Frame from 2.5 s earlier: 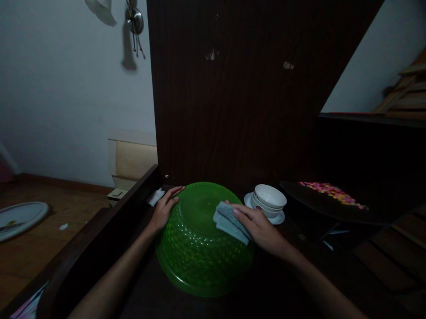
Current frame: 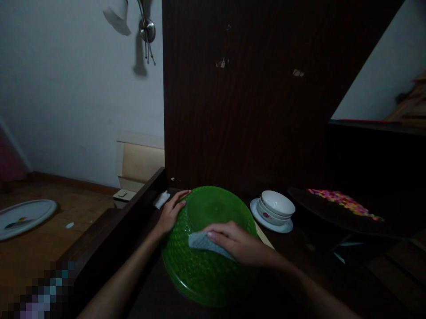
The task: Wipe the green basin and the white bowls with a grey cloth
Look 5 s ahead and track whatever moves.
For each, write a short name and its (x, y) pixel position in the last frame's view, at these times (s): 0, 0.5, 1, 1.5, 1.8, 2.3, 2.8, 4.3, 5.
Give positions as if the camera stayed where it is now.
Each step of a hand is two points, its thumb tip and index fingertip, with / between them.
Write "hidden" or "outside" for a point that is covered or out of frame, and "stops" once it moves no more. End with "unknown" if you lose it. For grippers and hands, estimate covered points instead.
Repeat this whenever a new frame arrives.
grey cloth: (207, 243) (220, 185) (192, 187) (186, 200) (182, 212) (193, 250) (215, 258) (234, 254) (223, 237)
left hand: (186, 201)/(190, 192) (182, 198)/(187, 189) (176, 196)/(180, 186) (172, 198)/(178, 187) (170, 194)/(190, 201) (185, 207)/(193, 202) (188, 205)/(189, 195) (188, 277)/(169, 224) (195, 232)/(199, 214)
right hand: (207, 234)/(194, 236) (223, 184)/(217, 185) (195, 186)/(190, 189) (174, 210)/(172, 216) (174, 225)/(169, 230) (183, 287)/(184, 284) (218, 285)/(203, 280) (245, 284)/(226, 282) (216, 250)/(202, 236)

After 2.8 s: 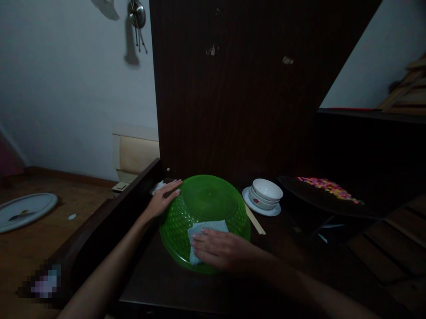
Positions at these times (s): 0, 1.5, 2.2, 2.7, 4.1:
grey cloth: (206, 236) (223, 232) (213, 217) (236, 209) (178, 220)
left hand: (182, 191)/(184, 183) (182, 254)/(165, 209) (188, 214)/(192, 199) (187, 212)/(188, 195) (156, 194)/(171, 187)
right hand: (207, 257)/(194, 254) (231, 256)/(215, 255) (206, 229)/(193, 217) (238, 212)/(231, 199) (162, 242)/(158, 225)

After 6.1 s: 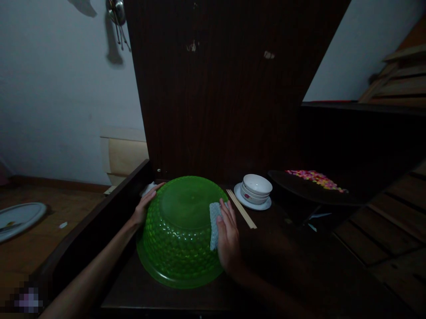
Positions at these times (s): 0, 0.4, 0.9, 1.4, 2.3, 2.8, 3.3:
grey cloth: (216, 224) (214, 228) (202, 231) (218, 231) (214, 185) hidden hidden
left hand: (155, 192)/(166, 185) (158, 190)/(162, 182) (178, 224)/(183, 209) (178, 226)/(185, 212) (177, 225)/(185, 212) (176, 225)/(180, 208) (167, 227)/(143, 209)
right hand: (219, 217)/(216, 202) (216, 226)/(215, 206) (195, 243)/(184, 226) (221, 227)/(213, 211) (211, 181)/(209, 182) unknown

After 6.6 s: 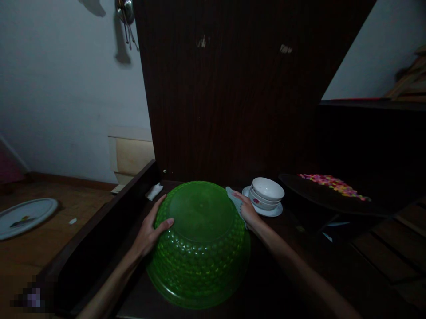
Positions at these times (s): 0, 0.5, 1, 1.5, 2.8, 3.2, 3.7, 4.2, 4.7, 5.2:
grey cloth: (235, 201) (220, 185) (229, 190) (243, 218) (239, 208) (240, 212) (242, 228) (201, 252) (199, 251) (197, 247)
left hand: (172, 216)/(166, 195) (170, 216)/(165, 195) (170, 214)/(166, 197) (169, 214)/(165, 196) (169, 213)/(165, 195) (170, 213)/(164, 195) (168, 215)/(164, 197) (171, 207)/(171, 191) (188, 271)/(199, 251) (160, 257)/(158, 235)
right hand: (230, 193)/(225, 191) (214, 178)/(211, 177) (227, 184)/(221, 186) (245, 212)/(236, 206) (237, 198)/(231, 193) (241, 207)/(238, 203) (244, 220)/(244, 223) (189, 269)/(183, 270) (206, 274)/(193, 263) (182, 278)/(176, 260)

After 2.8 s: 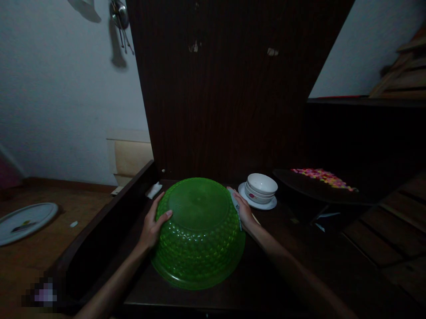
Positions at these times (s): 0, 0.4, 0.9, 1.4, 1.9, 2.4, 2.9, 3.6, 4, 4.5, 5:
green plastic basin: (198, 230) (198, 231) (196, 237) (198, 233) (197, 233) (188, 226) stops
grey cloth: (235, 203) (236, 206) (237, 220) (199, 242) (198, 241) (195, 239) (194, 241) (175, 219) (171, 213) (170, 214) (168, 227)
left hand: (169, 209)/(165, 193) (169, 209)/(163, 193) (168, 211)/(163, 195) (171, 204)/(169, 189) (187, 260)/(197, 241) (161, 249)/(159, 228) (153, 249)/(154, 229) (154, 231)/(159, 214) stops
right hand: (233, 193)/(227, 189) (237, 201)/(234, 198) (239, 213)/(239, 216) (189, 257)/(183, 259) (204, 261)/(192, 251) (182, 266)/(176, 250) (188, 268)/(177, 251) (164, 228)/(157, 216) (156, 234)/(152, 221) (161, 226)/(157, 210) (153, 247)/(156, 240)

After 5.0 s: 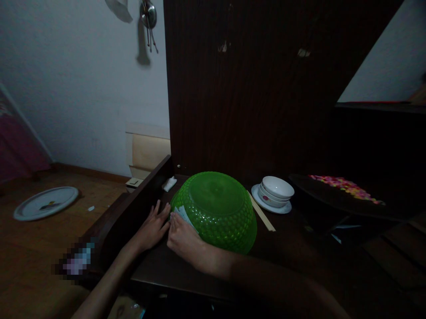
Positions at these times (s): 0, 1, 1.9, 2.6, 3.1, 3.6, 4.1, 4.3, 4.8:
grey cloth: (183, 219) (205, 241) (180, 207) (196, 237) (220, 243) (211, 201) (189, 227) (204, 235) (228, 232)
left hand: (168, 221)/(174, 207) (169, 221)/(173, 207) (170, 222)/(170, 210) (170, 225)/(171, 214) (170, 224)/(171, 213) (169, 212)/(174, 202) (167, 219)/(171, 207) stops
right hand: (170, 236)/(171, 230) (198, 263)/(192, 255) (182, 215)/(178, 207) (185, 254)/(182, 251) (208, 266)/(208, 265) (214, 209)/(205, 205) (175, 248)/(177, 248) (187, 258)/(192, 260) (221, 250)/(223, 253)

